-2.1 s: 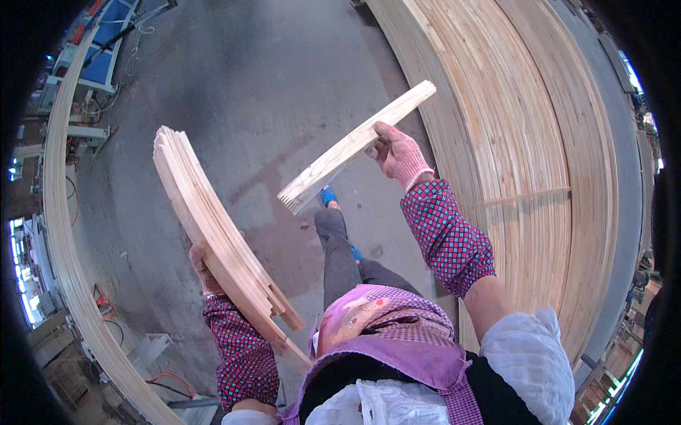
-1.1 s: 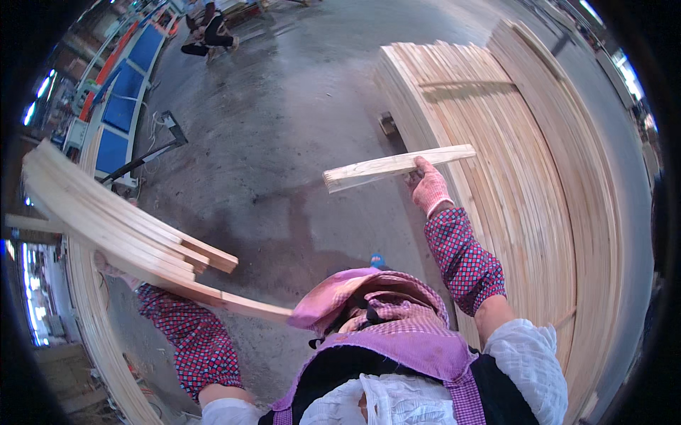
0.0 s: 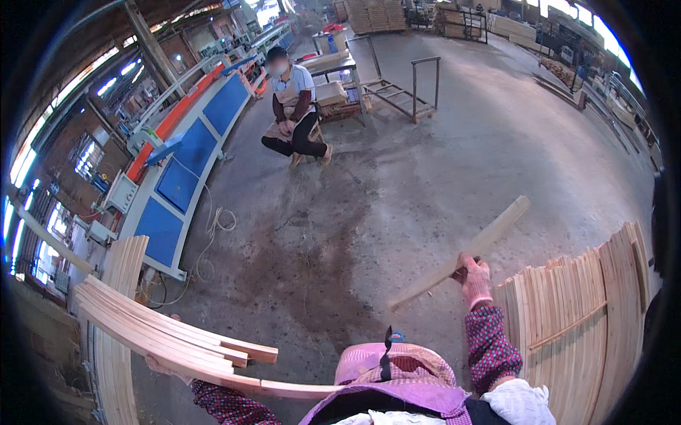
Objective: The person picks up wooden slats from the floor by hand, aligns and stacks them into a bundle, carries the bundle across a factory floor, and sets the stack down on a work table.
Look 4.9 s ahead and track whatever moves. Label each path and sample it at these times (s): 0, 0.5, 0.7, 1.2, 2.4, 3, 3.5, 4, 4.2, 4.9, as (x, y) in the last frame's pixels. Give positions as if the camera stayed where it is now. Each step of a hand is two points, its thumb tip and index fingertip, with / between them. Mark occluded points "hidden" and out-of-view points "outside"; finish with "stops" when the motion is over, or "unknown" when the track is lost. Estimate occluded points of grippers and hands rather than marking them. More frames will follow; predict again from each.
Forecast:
bundle of wooden slats: (170, 340) (205, 194) (240, 138) (326, 78) (323, 85) (317, 87) (317, 90) (318, 84) stops
short finger-jointed wooden slat: (463, 255) (430, 181) (442, 175) (445, 151) (397, 69) (378, 70) (384, 62) (337, 85) (331, 91) (301, 125)
left hand: (145, 357)/(134, 332) (179, 204)/(173, 199) (229, 145)/(217, 140) (323, 83)/(328, 80) (320, 85)/(315, 95) (317, 95)/(310, 101) (315, 95)/(307, 104) (332, 92)/(328, 96) (330, 90)/(329, 95) (292, 124)/(292, 128)
right hand: (462, 256)/(461, 255) (432, 180)/(433, 182) (443, 170)/(447, 172) (443, 150)/(446, 154) (397, 66)/(400, 68) (377, 72)/(378, 72) (382, 63)/(384, 64) (344, 79)/(344, 81) (336, 88)/(337, 89) (333, 120)/(331, 122)

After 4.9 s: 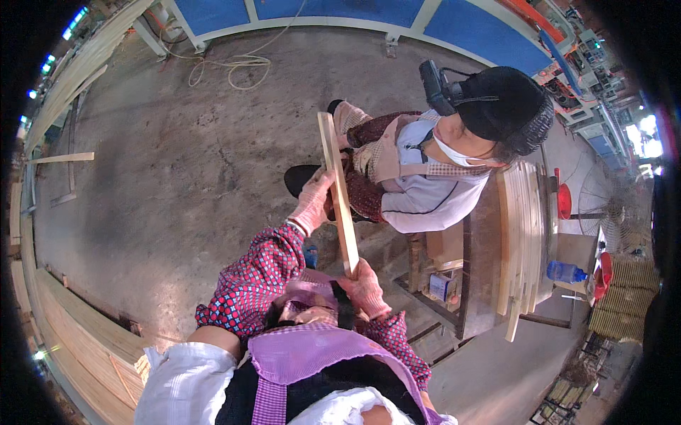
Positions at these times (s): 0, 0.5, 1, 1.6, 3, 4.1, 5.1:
short finger-jointed wooden slat: (339, 193) (329, 183) (333, 185) (329, 189) (309, 202) (309, 213) (383, 257)
left hand: (333, 172)/(337, 170) (321, 162)/(331, 164) (327, 160)/(335, 162) (322, 166)/(330, 169) (299, 181)/(308, 183) (294, 204)/(296, 207) (278, 229)/(276, 232)
right hand: (338, 279)/(350, 268) (324, 267)/(341, 259) (322, 265)/(342, 256) (319, 269)/(339, 259) (314, 275)/(329, 264) (337, 285)/(346, 278) (365, 292)/(375, 298)

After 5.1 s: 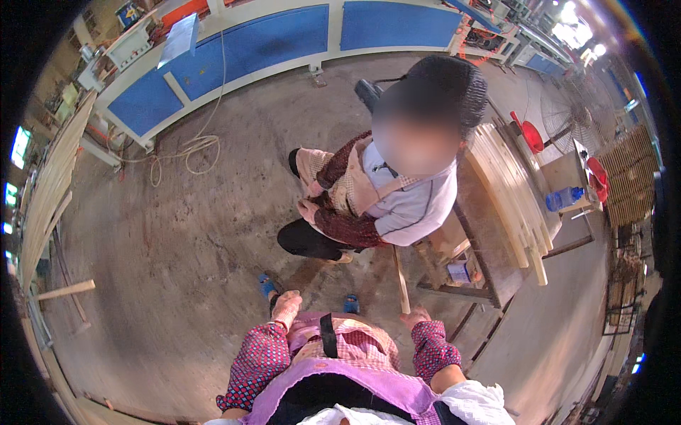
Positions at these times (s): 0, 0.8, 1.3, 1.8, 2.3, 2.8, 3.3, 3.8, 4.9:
bundle of wooden slats: (511, 197) (511, 197) (511, 197) (511, 197) (511, 197) (511, 197) (511, 197) (511, 197) (493, 188)
short finger-jointed wooden slat: (401, 276) (334, 250) hidden hidden hidden hidden hidden hidden hidden
left hand: (295, 296)/(294, 299) (199, 269)/(202, 271) (220, 189)/(218, 194) (264, 123)/(264, 124) (294, 77)/(292, 80) (346, 78)/(346, 79) (423, 91)/(424, 96) (444, 104)/(444, 110) (520, 172)/(524, 180)
right hand: (400, 315)/(411, 315) (284, 255)/(297, 256) (286, 158)/(290, 163) (298, 102)/(299, 107) (329, 77)/(333, 85) (389, 95)/(393, 107) (433, 120)/(432, 129) (454, 135)/(452, 144) (488, 208)/(490, 223)

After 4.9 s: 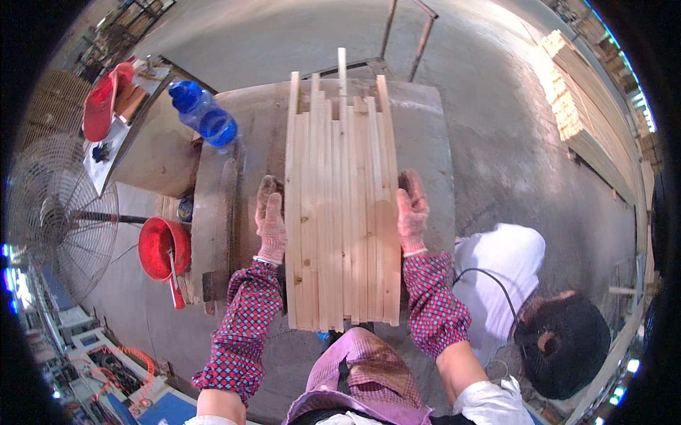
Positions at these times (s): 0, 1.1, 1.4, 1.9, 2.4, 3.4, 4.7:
bundle of wooden slats: (343, 207) (180, 208) (99, 299) (78, 321) (42, 276) (27, 220) (24, 196)
left hand: (275, 196)/(268, 180) (174, 341)/(161, 296) (131, 394)/(115, 371) (98, 379)/(94, 371) (53, 335)/(50, 330) (31, 259)/(30, 257) (26, 225)/(26, 225)
right hand: (398, 192)/(408, 174) (260, 267)/(253, 252) (159, 320)/(151, 305) (97, 324)/(93, 308) (70, 275)/(67, 266) (40, 223)/(42, 216) (33, 199)/(35, 196)

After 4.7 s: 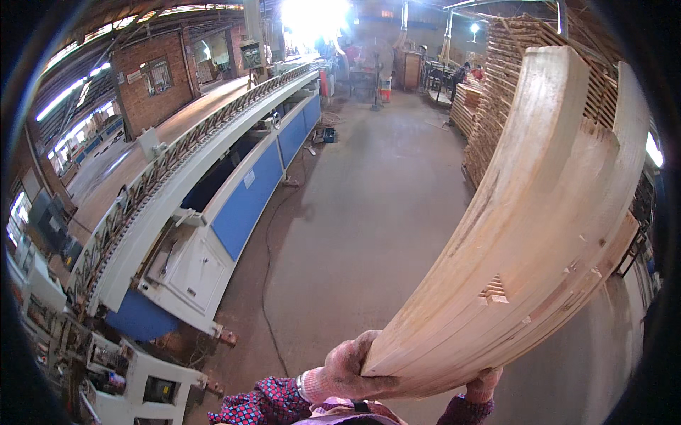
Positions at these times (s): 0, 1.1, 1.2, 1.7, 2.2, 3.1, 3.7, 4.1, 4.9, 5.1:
bundle of wooden slats: (521, 260) (451, 107) (444, 102) (446, 94) (440, 84) (439, 79) (435, 73) (432, 71) (427, 67) (425, 66)
left hand: (392, 381)/(390, 340) (399, 130)/(397, 122) (399, 120)/(396, 115) (402, 100)/(404, 97) (406, 89)/(406, 87) (413, 80)/(413, 79) (413, 75)/(414, 74) (414, 73)/(415, 72) stops
right hand: (490, 358)/(489, 341) (440, 153)/(447, 155) (437, 138)/(441, 141) (434, 127)/(440, 129) (430, 110)/(434, 111) (434, 98)/(438, 101) (432, 88)/(434, 91) (431, 84)/(433, 86) (427, 73)/(426, 74) (426, 71)/(425, 72)

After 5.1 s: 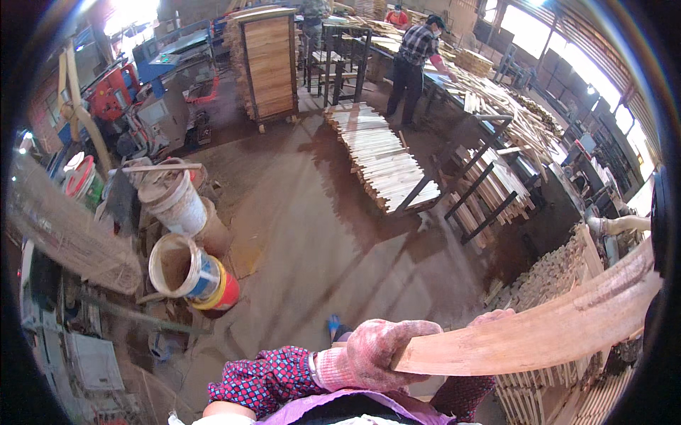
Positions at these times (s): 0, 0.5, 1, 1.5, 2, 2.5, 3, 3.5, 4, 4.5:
bundle of wooden slats: (553, 327) (446, 119) (400, 62) (398, 48) (388, 35) (395, 30) (385, 23) (385, 16) (392, 17) (395, 17)
left hand: (422, 374)/(436, 330) (358, 142)/(364, 117) (347, 72)/(356, 67) (358, 54)/(362, 52) (360, 42)/(364, 40) (372, 33)/(373, 31) (382, 27)/(374, 23) (380, 6)/(377, 2) (381, 8)/(382, 6) (388, 16)/(386, 12)
right hand: (516, 329)/(499, 323) (436, 142)/(429, 151) (406, 86)/(400, 91) (400, 63)/(398, 70) (392, 45)/(389, 50) (402, 38)/(398, 39) (397, 26)/(393, 27) (400, 9)/(396, 6) (410, 16)/(412, 13) (409, 18)/(413, 20)

